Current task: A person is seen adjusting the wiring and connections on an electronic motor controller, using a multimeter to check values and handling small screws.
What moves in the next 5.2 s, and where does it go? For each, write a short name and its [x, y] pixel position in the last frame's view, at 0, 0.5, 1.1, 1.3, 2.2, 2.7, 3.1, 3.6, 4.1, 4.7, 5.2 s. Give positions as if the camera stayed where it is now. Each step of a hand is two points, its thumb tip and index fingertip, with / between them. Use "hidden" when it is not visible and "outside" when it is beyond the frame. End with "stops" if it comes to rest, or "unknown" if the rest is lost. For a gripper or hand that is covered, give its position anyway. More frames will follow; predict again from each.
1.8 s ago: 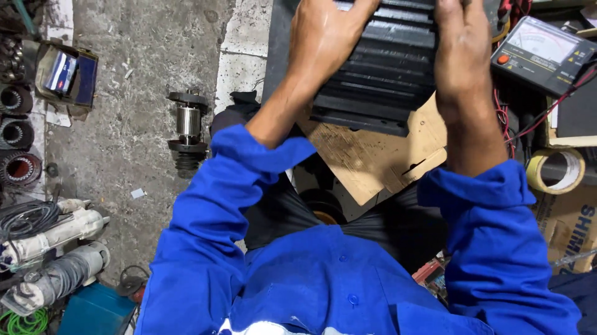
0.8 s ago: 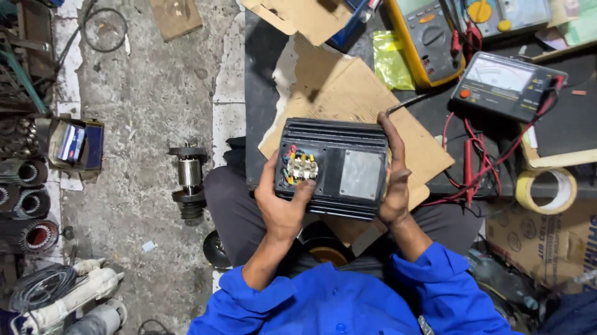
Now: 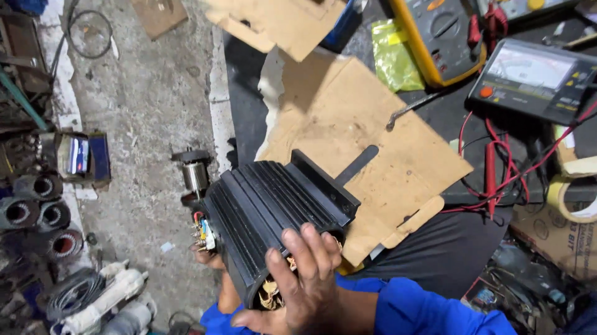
black finned motor housing: [275, 223] [267, 209] [304, 201] [327, 201] [331, 203] [329, 203] [328, 202] [325, 202] [326, 200] stops
black analog meter with red leads: [536, 80] [536, 80] [536, 80] [536, 80] [552, 80] outside outside outside stops
yellow digital multimeter: [440, 35] [440, 35] [440, 35] [440, 35] [440, 35] [440, 35] [440, 35] [436, 7] [595, 25] [571, 29] [566, 31]
blue cardboard box: [289, 20] [289, 20] [289, 20] [289, 20] [289, 20] [289, 20] [289, 20] [289, 20] [289, 20] [289, 20] outside
left hand: [218, 212]/[234, 188] [198, 219]/[215, 185] [247, 230]/[250, 190] [286, 225]/[277, 199] [296, 239]/[284, 207] [295, 237]/[281, 200] [294, 234]/[277, 193] [292, 229]/[269, 190] [293, 232]/[269, 189] [248, 64]/[233, 9] outside
right hand: [239, 324]/[273, 250] [232, 275]/[259, 182] [346, 240]/[356, 156] [387, 234]/[389, 154] [540, 124]/[596, 46] outside [579, 120]/outside [416, 57]/outside [595, 45]/outside [509, 78]/outside [507, 89]/outside

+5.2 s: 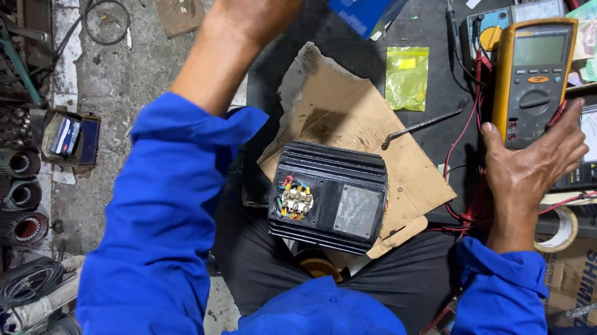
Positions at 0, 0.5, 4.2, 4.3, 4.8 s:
yellow digital multimeter: [534, 82] [533, 100] stops
blue cardboard box: [354, 11] [423, 30] [421, 34] [420, 34] [363, 85]
left hand: [308, 8]/[312, 10] [362, 8]/outside unknown
right hand: [486, 122]/[582, 100] [517, 101]/[558, 76] [492, 80]/[491, 61] [493, 82]/[502, 71] [434, 123]/[417, 89]

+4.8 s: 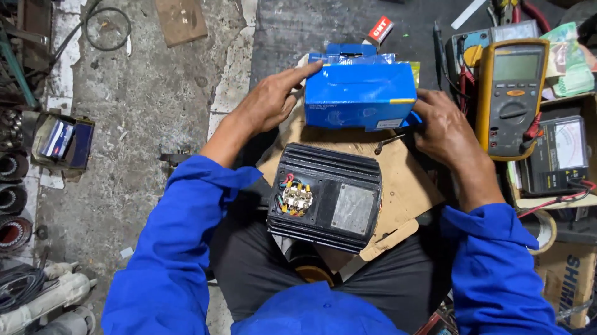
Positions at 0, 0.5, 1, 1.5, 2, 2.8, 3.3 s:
blue cardboard box: [360, 93] [355, 89] [423, 47] [407, 59] [414, 62] [471, 42] hidden
left hand: [287, 94]/[320, 60] [327, 137]/[328, 67] [308, 55]/outside [262, 90]/[269, 78] [268, 101]/[272, 89] [276, 101]/[277, 90] [244, 45]/[244, 21]
right hand: [425, 130]/[409, 98] [378, 134]/[386, 66] [418, 101]/[464, 36] [408, 112]/[436, 65] [417, 111]/[441, 66] [567, 14]/outside unknown

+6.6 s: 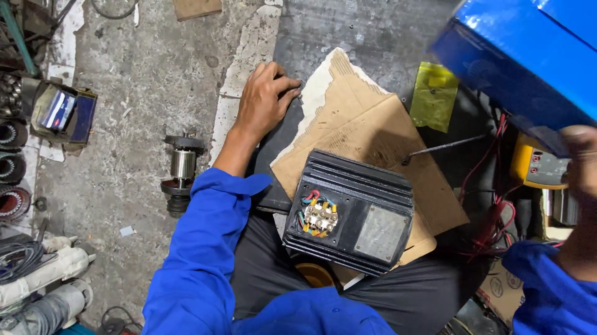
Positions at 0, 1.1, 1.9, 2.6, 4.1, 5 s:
blue cardboard box: [527, 61] [454, 83] [583, 92] [425, 92] outside [580, 67]
torn brown cardboard sheet: [366, 147] [366, 147] [366, 147] [366, 147] [366, 147] [384, 145]
left hand: [298, 91]/[298, 82] [299, 50]/[302, 47] [329, 57]/[329, 55] [337, 69]/[343, 61] [385, 91]/[390, 83] [374, 96]/[387, 87]
right hand: [581, 132]/[560, 139] [457, 129]/[470, 98] outside/[596, 150] [431, 135]/[436, 105] outside outside

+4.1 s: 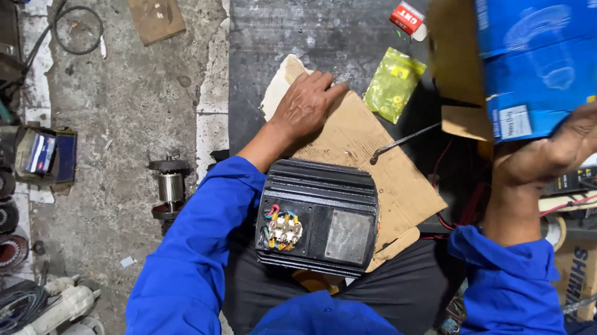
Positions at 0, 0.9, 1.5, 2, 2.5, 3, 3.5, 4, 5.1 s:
blue cardboard box: [522, 67] [493, 58] [426, 52] [492, 33] [487, 13] stops
yellow-green plastic bag: [395, 85] [395, 85] [395, 85] [395, 85] [395, 85] [395, 85] [383, 78] [399, 90] [414, 84]
left hand: [340, 94]/[344, 85] [330, 101]/[340, 90] [305, 72]/[313, 62] [309, 67]/[310, 54] [289, 33]/[298, 23] [293, 36]/[298, 36] [272, 48]/[273, 48] [253, 123]/[254, 119] [262, 125]/[263, 122]
right hand: outside [557, 109]/[563, 58] [494, 71]/[479, 47] outside [499, 35]/[487, 29] [378, 88]/[367, 85] [367, 92]/[358, 92] [403, 101]/[419, 92] [369, 88]/[358, 90]

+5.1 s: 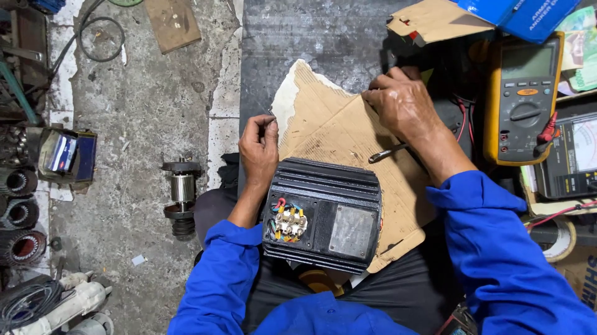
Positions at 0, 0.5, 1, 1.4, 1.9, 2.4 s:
yellow-green plastic bag: [418, 84] [406, 97] [429, 100] stops
left hand: [273, 124]/[274, 121] [270, 122]/[271, 119] [271, 121]/[273, 119] [309, 95]/[311, 93] [337, 87]/[336, 85] [330, 96]/[331, 95]
right hand: [376, 90]/[366, 92] [408, 93]/[405, 96] [371, 118]/[379, 108] [358, 126]/[369, 135] [362, 132]/[360, 131] [359, 115]/[356, 115]

